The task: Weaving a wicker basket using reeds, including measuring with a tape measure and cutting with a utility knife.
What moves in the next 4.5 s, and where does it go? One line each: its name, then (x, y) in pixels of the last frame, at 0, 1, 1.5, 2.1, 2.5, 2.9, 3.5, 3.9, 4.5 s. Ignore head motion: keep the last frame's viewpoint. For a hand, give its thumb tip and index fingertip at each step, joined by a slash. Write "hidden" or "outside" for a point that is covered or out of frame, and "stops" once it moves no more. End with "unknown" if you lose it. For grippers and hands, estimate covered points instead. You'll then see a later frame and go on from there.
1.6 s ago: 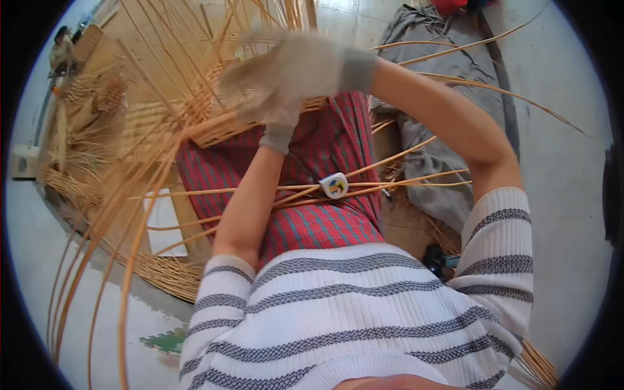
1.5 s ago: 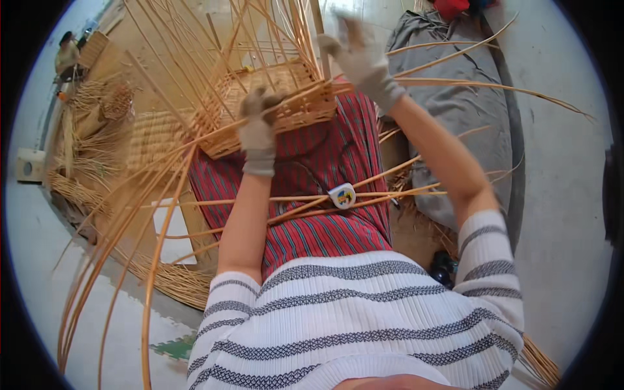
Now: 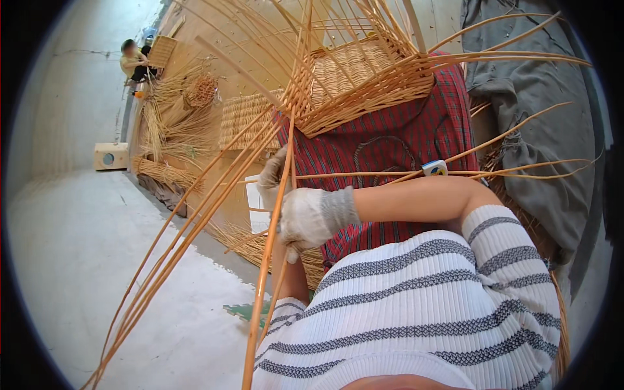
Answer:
wicker basket: (359, 86) (338, 78) (346, 77) (344, 80) (346, 77) (347, 77) (349, 67) (347, 83) (355, 74)
long weaving reed: (283, 273) (438, 50) (425, 120) (426, 40) (473, 66) (317, 39) (494, 29) (368, 39) hidden
left hand: (282, 161)/(271, 144) (319, 115)/(293, 113) (323, 104)/(303, 109) (308, 111)/(301, 108) (346, 93)/(338, 89) (337, 83)/(347, 97) (311, 67)/(303, 63) (374, 65)/(377, 78) (316, 135)/(296, 122)
right hand: (296, 260)/(290, 243) (390, 73)/(386, 68) (350, 106)/(344, 101) (375, 63)/(373, 41) (421, 77)/(422, 72) (307, 34)/(301, 15) (433, 48)/(442, 40) (334, 11)/outside (313, 91)/(313, 76)

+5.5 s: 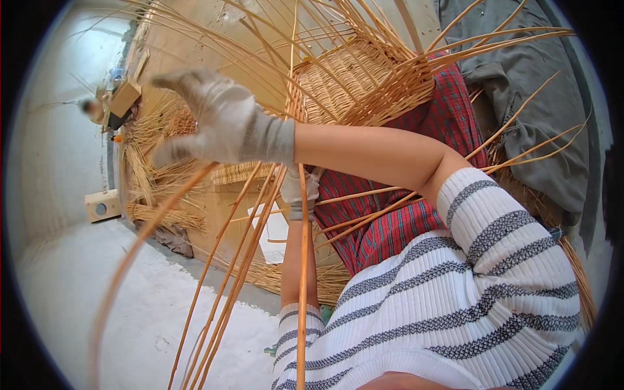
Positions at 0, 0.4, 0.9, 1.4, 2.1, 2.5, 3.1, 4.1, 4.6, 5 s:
wicker basket: (359, 83) (349, 91) (350, 89) (348, 92) (351, 87) (353, 89) (350, 89) (348, 96) stops
long weaving reed: (156, 216) (399, 43) (451, 26) (289, 56) (501, 133) (497, 66) (489, 34) (517, 39) hidden hidden
left hand: (319, 167)/(302, 155) (328, 165)/(304, 153) (321, 119)/(329, 123) (321, 116)/(326, 124) (336, 110)/(329, 126) (353, 91)/(342, 89) (362, 84)/(365, 98) (395, 71)/(392, 70) (401, 67)/(400, 68) (273, 173)/(269, 171)
right hand: (168, 133)/(170, 77) (373, 100)/(352, 95) (391, 79)/(394, 69) (282, 63)/(252, 51) (414, 67)/(395, 77) (454, 73)/(454, 67) (425, 44)/(425, 22) (471, 46)/(476, 40) (409, 31)/(402, 11) (367, 135)/(354, 123)

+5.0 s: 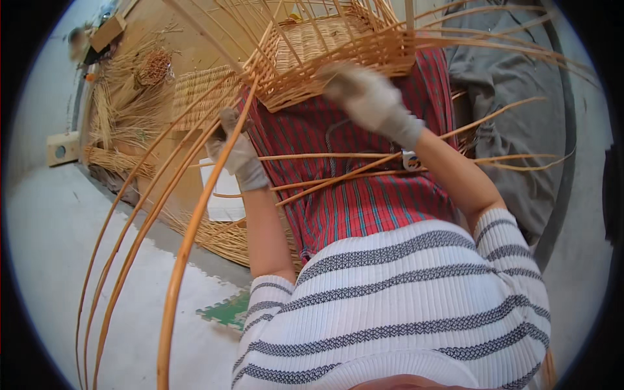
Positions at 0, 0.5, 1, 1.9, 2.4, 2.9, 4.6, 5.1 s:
wicker basket: (327, 54) (327, 54) (327, 54) (331, 61) (342, 44) (333, 49) (321, 62) (332, 55)
long weaving reed: hidden (247, 280) (425, 40) (235, 21) outside (437, 4) (454, 20) hidden
left hand: (231, 116)/(227, 114) (255, 118)/(216, 100) (247, 140)/(252, 122) (281, 82)/(273, 87) (272, 96)/(271, 89) (327, 61)/(328, 66) (361, 20)/(348, 19) (364, 146)/(364, 140)
right hand: (338, 92)/(327, 77) (263, 261)/(267, 239) (383, 21)/(366, 38) (217, 16)/outside (237, 23)/(224, 7) (368, 25)/(360, 11) (427, 39)/(422, 30) (226, 213)/(216, 209)

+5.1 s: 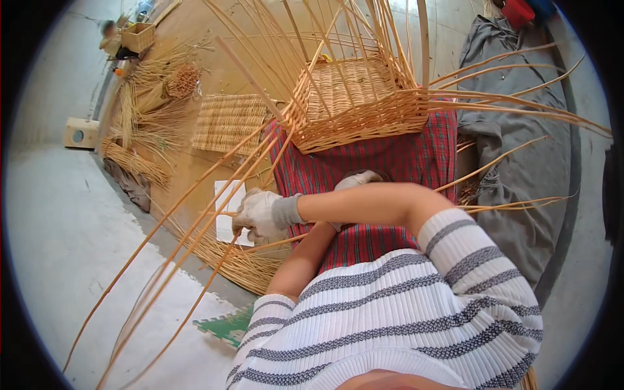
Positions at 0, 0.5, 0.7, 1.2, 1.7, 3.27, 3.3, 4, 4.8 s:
long weaving reed: (224, 255) (448, 73) (453, 72) (341, 47) (450, 36) (407, 39) (408, 40) (463, 77) hidden
left hand: (372, 192)/(373, 186) (302, 150)/(301, 142) (313, 115)/(301, 101) (325, 108)/(328, 117) (331, 108)/(319, 117) (403, 78)/(400, 93) (401, 76)/(399, 92) (421, 115)/(419, 73) (358, 90)/(360, 84)
right hand: (239, 237)/(230, 232) (391, 83)/(394, 79) (402, 90)/(404, 88) (325, 43)/(324, 19) (410, 83)/(398, 80) (406, 2)/outside outside (494, 62)/(495, 59) (412, 93)/(425, 77)

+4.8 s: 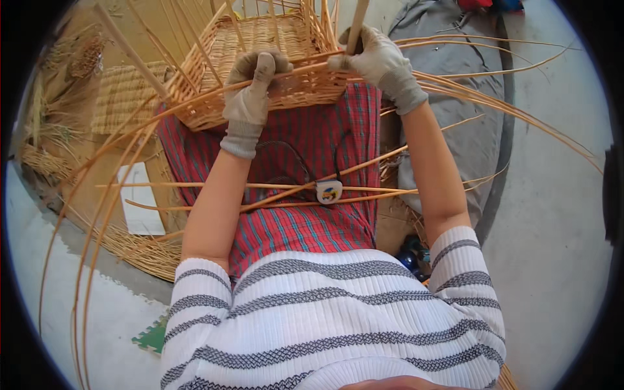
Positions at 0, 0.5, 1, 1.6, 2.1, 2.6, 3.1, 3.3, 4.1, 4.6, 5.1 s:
wicker basket: (261, 70) (247, 65) (230, 75) (245, 74) (247, 65) (239, 65) (229, 76) (226, 73) (242, 61) (247, 62) (256, 67)
long weaving reed: hidden hidden hidden (304, 29) (345, 22) (362, 150) (208, 49) (174, 5) outside (255, 16) (455, 82)
left hand: (261, 55)/(266, 46) (386, 9)/outside (158, 122)/(158, 123) (124, 89)/(165, 81) (207, 113)/(185, 81) (218, 108)/(185, 84) (210, 95)/(186, 89) (206, 95)/(183, 87) (241, 86)/(234, 74) (251, 70)/(247, 84) (301, 52)/(300, 53)
right hand: (332, 57)/(352, 40) (347, 42)/(359, 41) (264, 86)/(267, 70) (283, 44)/(271, 75) (297, 59)/(295, 56) (283, 106)/(277, 106) (191, 9)/outside outside (296, 63)/(289, 57) (266, 2)/outside (387, 63)/(399, 60)

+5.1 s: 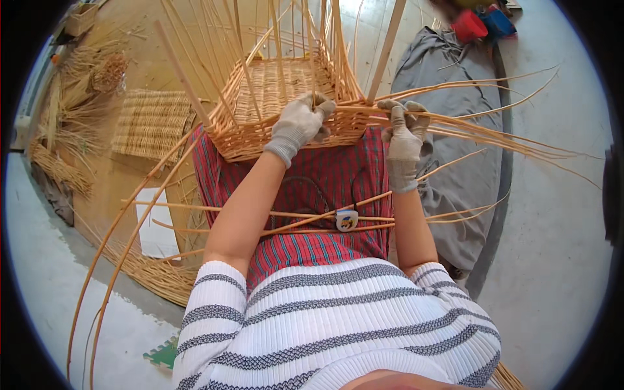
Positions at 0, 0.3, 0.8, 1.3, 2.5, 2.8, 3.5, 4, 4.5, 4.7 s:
long weaving reed: (453, 121) (305, 39) hidden hidden hidden hidden hidden hidden hidden hidden
long weaving reed: hidden hidden hidden (183, 40) (372, 99) (256, 79) (409, 98) (309, 58) (467, 113) (373, 83)
left hand: (326, 99)/(324, 99) (322, 93)/(316, 105) (290, 142)/(279, 119) (233, 149)/(215, 128) (255, 135)/(244, 109) (258, 117)/(257, 119) (267, 110)/(257, 122) (302, 94)/(299, 110) (354, 99)/(353, 97) (353, 92)/(352, 100)
right hand: (397, 108)/(407, 105) (319, 16)/outside (312, 119)/(302, 112) (224, 61)/(242, 64) (322, 110)/(325, 103) (259, 63)/(258, 25) (360, 100)/(359, 97) (324, 34)/outside (424, 103)/(435, 100) (381, 30)/outside

